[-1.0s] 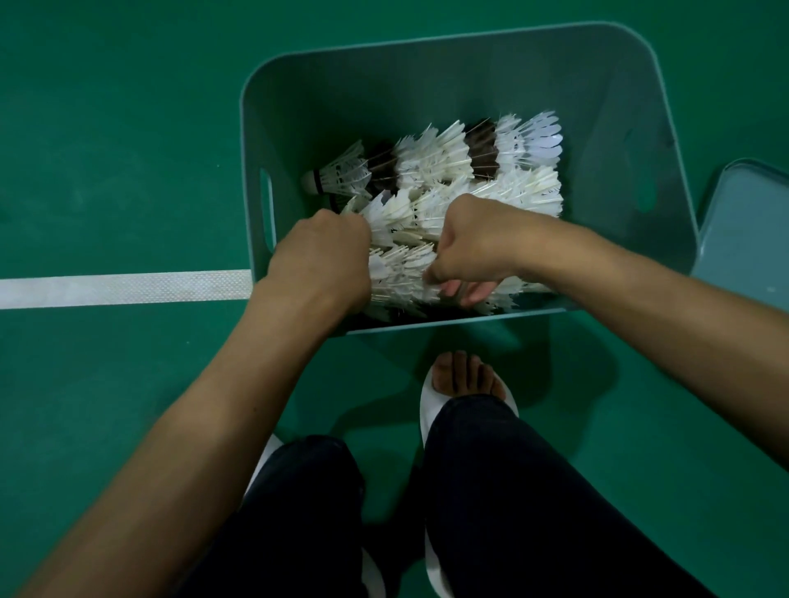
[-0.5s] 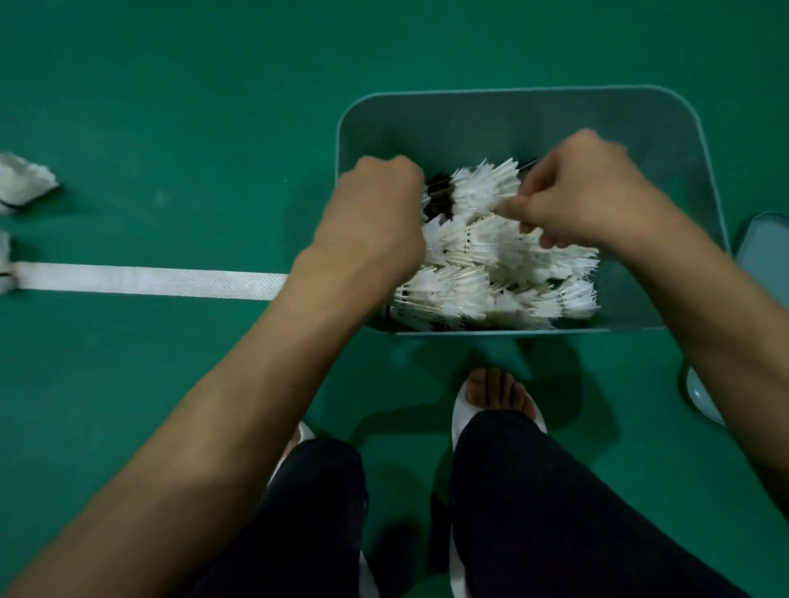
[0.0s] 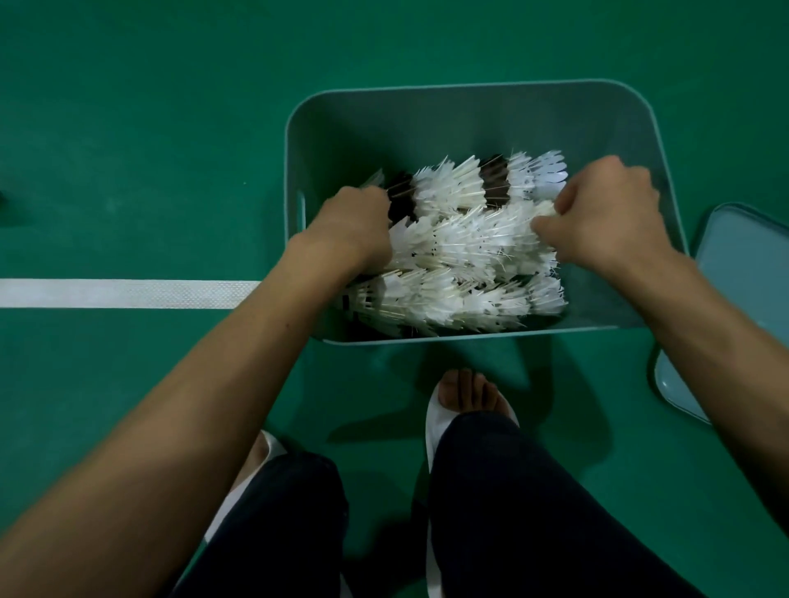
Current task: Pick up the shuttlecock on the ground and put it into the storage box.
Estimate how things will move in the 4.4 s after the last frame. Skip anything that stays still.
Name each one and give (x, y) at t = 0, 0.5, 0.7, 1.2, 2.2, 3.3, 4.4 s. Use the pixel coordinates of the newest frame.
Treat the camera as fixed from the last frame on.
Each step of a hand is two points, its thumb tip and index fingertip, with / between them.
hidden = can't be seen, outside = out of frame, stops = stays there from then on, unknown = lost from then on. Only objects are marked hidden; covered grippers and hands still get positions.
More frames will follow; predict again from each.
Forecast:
white feather shuttlecock: outside outside outside outside outside (123, 56) (463, 228)
white feather shuttlecock: outside outside outside outside outside (107, 132) (441, 217)
left hand: (374, 240)/(377, 229) (366, 243)/(375, 228) (355, 189)/(363, 172) (350, 173)/(360, 170) (114, 178)/(114, 170) (104, 176)/(60, 148) (440, 252)/(428, 225)
right hand: (545, 223)/(568, 229) (541, 217)/(558, 227) (564, 171)/(583, 174) (566, 188)/(573, 186) (130, 94)/(102, 108) (94, 2)/outside (471, 290)/(487, 281)

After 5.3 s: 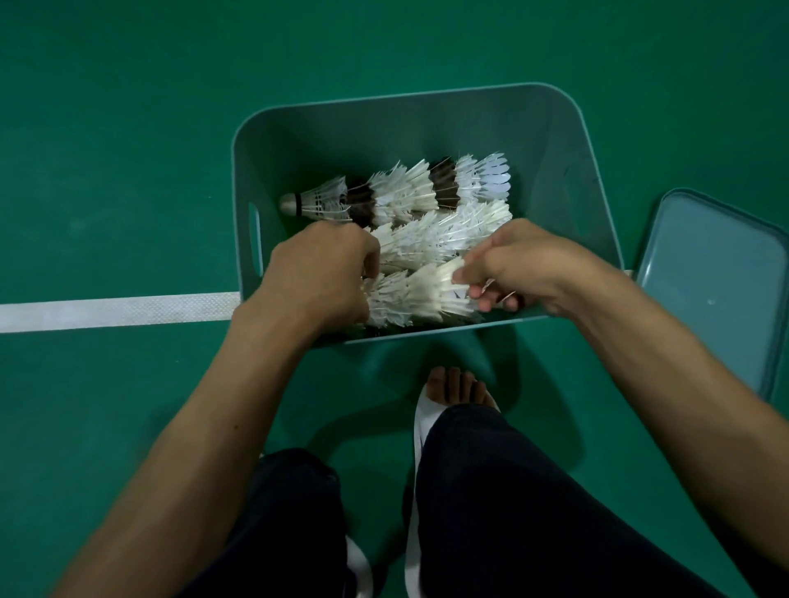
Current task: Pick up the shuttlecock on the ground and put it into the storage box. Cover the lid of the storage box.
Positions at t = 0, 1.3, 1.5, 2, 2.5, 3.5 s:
teal storage box lid: (711, 293) (730, 309) (726, 312) outside (651, 193) (431, 220)
left hand: (357, 299)/(374, 274) (638, 400)/(658, 378) (619, 399)/(657, 364) (707, 427)/(724, 344) (459, 168)/(445, 152) (259, 194)/(258, 171)
right hand: (462, 284)/(467, 280) (693, 380)/(731, 369) (736, 405)/(776, 404) outside outside/(767, 204) (596, 182)/(589, 187)

